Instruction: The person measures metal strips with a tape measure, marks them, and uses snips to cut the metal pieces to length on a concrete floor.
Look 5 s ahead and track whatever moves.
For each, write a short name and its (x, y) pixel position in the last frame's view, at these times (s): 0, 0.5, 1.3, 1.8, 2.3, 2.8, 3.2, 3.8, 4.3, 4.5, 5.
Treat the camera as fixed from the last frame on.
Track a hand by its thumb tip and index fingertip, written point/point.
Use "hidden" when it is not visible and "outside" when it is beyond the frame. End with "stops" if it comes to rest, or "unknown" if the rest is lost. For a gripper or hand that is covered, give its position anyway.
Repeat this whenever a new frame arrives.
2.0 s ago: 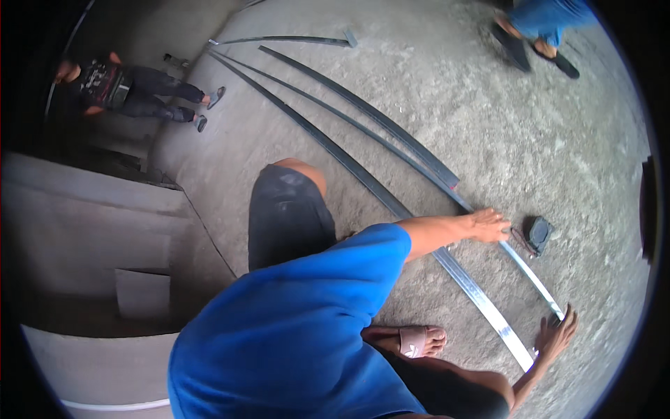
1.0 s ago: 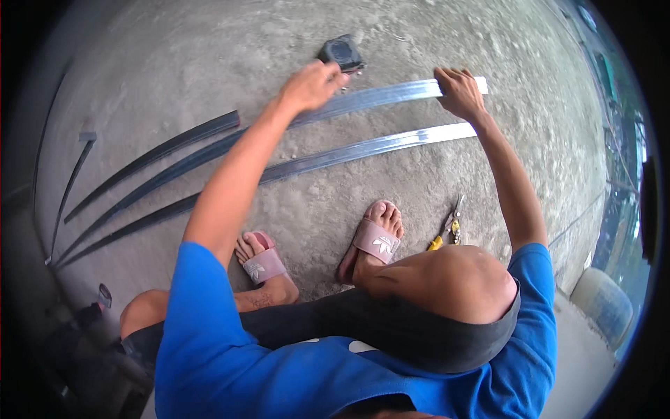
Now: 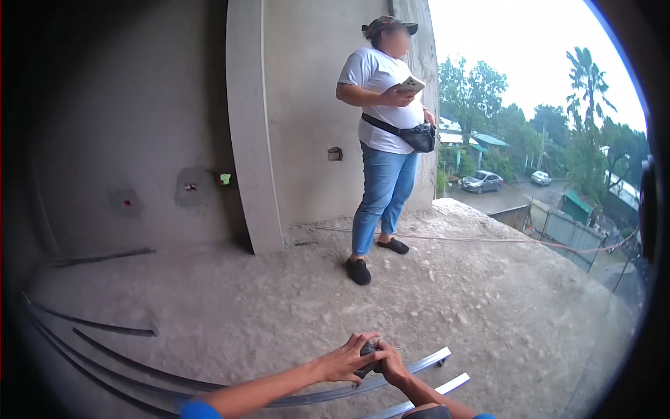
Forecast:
black tape measure with green blade: (366, 357) (353, 364) (274, 408) (241, 409) (230, 399) (234, 402) (218, 403) stops
yellow-handled tin snips: outside outside outside outside outside outside outside (441, 399) (413, 357) stops
left hand: (359, 373)/(383, 356) (354, 377)/(362, 349) (286, 418)/(288, 402) outside/(233, 409) (208, 411)/(217, 398) (213, 413)/(223, 402) (210, 411)/(222, 400) (208, 411)/(218, 400) (211, 412)/(220, 400) stops
right hand: (374, 344)/(362, 352) (359, 352)/(361, 358) (434, 347)/(436, 346) (461, 339)/(461, 338) (444, 345)/(444, 347) (447, 349)/(452, 345) outside (459, 412)/(450, 413) (424, 376)/(434, 345) stops

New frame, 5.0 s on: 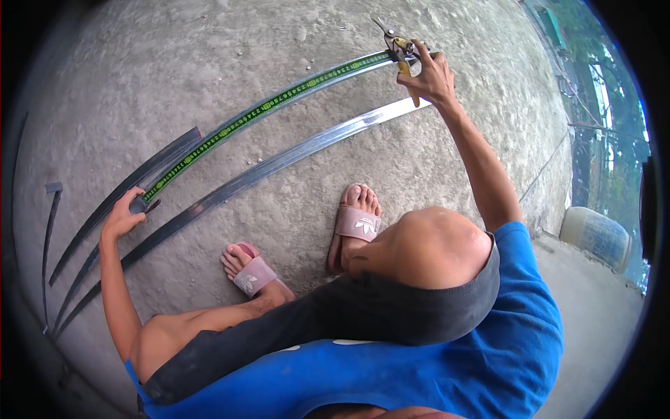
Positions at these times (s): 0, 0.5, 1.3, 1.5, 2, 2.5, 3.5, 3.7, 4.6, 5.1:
black tape measure with green blade: (138, 204) (143, 203) (141, 212) (144, 201) (141, 205) (139, 206) (137, 204) (139, 200) (97, 236) (90, 253)
yellow-handled tin snips: (401, 51) (401, 47) (334, 59) (334, 59) (392, 49) (407, 52) (396, 58) stops
left hand: (141, 220)/(141, 193) (145, 217)/(144, 192) (146, 222)/(146, 197) (148, 216)/(148, 189) (145, 221)/(144, 194) (143, 219)/(143, 194) (143, 218)/(144, 193) (145, 213)/(144, 188) (101, 250)/(98, 228) (92, 265)/(92, 248)
right hand: (403, 79)/(413, 41) (400, 77)/(418, 39) (272, 111)/(262, 94) (345, 29)/(362, 3) (404, 71)/(421, 34) (441, 68)/(416, 35) (344, 82)/(314, 52) (267, 122)/(242, 109) (239, 143)/(215, 96) (89, 296)/(75, 252)

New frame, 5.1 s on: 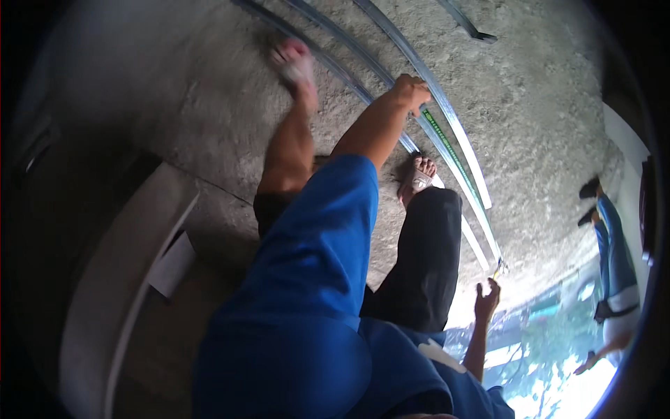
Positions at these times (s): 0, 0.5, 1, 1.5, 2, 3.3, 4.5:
black tape measure with green blade: (420, 105) (355, 46) outside outside outside outside hidden
left hand: (412, 117)/(421, 102) (348, 50)/(361, 37) outside outside outside outside unknown
right hand: (478, 286)/(489, 279) (352, 287)/(366, 287) (251, 222)/(268, 222) (245, 115)/(243, 117) (247, 125)/(251, 132) unknown

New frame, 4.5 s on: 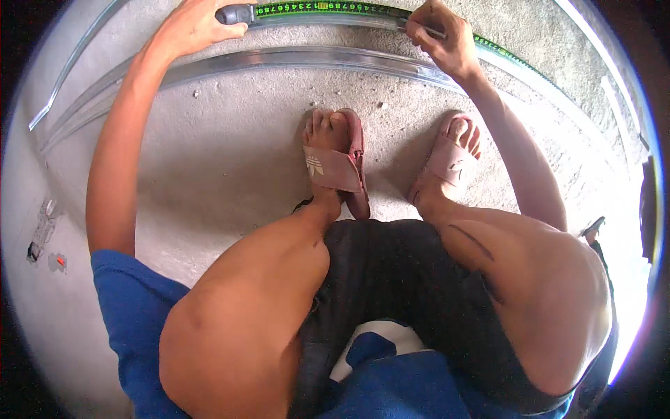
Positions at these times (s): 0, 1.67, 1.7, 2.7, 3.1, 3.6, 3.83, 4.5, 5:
black tape measure with green blade: (234, 15) (237, 9) (237, 9) (240, 7) (239, 6) (261, 30) (327, 107) (352, 113) (353, 113)
thin metal marking nail: (410, 28) (395, 23) (395, 23) (392, 22) (390, 21) (483, 29) (429, 18) (396, 18) (398, 21)
left hand: (241, 29)/(250, 2) (240, 24)/(254, 3) (239, 24)/(254, 3) (242, 21)/(257, 3) (240, 20)/(252, 3) (262, 46)/(274, 9) (328, 121)/(328, 79) (359, 130)/(350, 92) (356, 127)/(350, 89)
right hand: (410, 24)/(421, 22) (391, 22)/(410, 24) (391, 21)/(409, 24) (388, 20)/(409, 21) (389, 24)/(414, 23) (478, 13)/(477, 25) (425, 11)/(437, 21) (391, 15)/(408, 21) (387, 17)/(409, 21)

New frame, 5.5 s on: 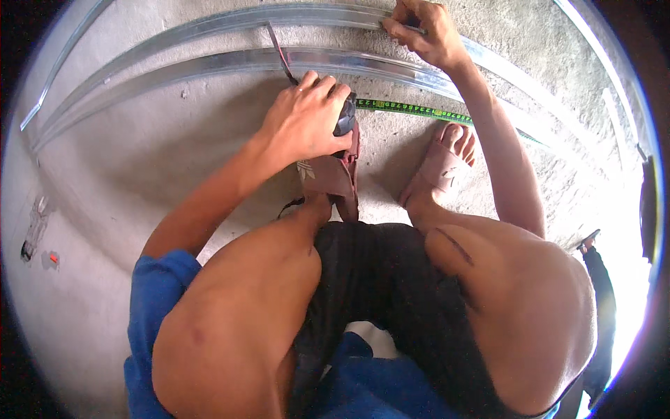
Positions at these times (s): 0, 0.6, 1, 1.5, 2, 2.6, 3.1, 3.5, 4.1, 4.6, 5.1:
black tape measure with green blade: (343, 113) (343, 115) (339, 127) (463, 229) outside hidden hidden hidden hidden hidden hidden
thin metal marking nail: (396, 23) (391, 32) (506, 11) hidden hidden hidden hidden hidden hidden hidden hidden
left hand: (346, 131)/(342, 91) (342, 131)/(342, 94) (344, 147)/(344, 100) (451, 296)/(463, 172) outside/(512, 408) (616, 335)/(616, 328) unknown
right hand: (386, 25)/(411, 25) (384, 38)/(403, 32) (527, 23)/(524, 27) (476, 330)/(501, 310) (367, 410)/(368, 410) (486, 370)/(486, 367) (533, 356)/(533, 355) (551, 324)/(550, 323) (621, 278)/(621, 275) (621, 277)/(620, 275) (623, 249)/(621, 248)

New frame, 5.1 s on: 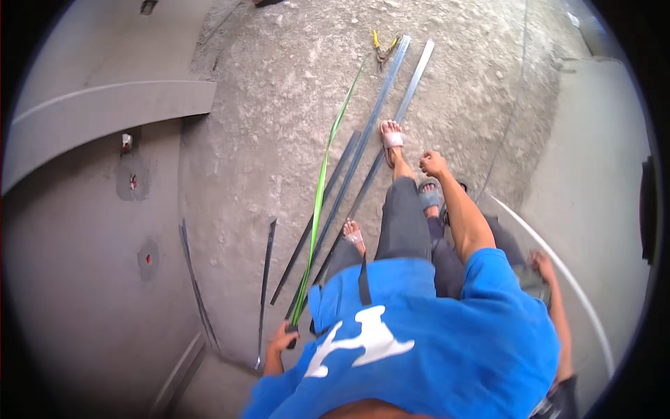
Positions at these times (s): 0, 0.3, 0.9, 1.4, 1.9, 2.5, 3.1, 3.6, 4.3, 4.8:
black tape measure with green blade: (291, 336) (309, 343) hidden hidden hidden hidden (338, 383) (303, 349) (305, 326) (303, 329)
yellow-handled tin snips: (382, 52) (382, 52) (383, 65) (372, 81) (311, 258) (276, 362) (274, 336) (283, 354) (334, 322) (338, 319)
left hand: (300, 334)/(295, 325) (318, 335)/(311, 337) (367, 293)/(359, 306) (377, 275)/(374, 278) (374, 283)/(378, 277) (387, 353)/(393, 347) (333, 384)/(335, 381) (305, 353)/(298, 347) (307, 332)/(306, 330) (280, 333)/(277, 332)
right hand: (422, 156)/(422, 159) (397, 92)/(397, 92) (378, 54)/(380, 50) (375, 81)/(376, 85) (298, 212)/(308, 208) (276, 353)/(272, 349) (278, 338)/(280, 331) (290, 360)/(289, 352) (339, 329)/(338, 324) (344, 323)/(345, 317)

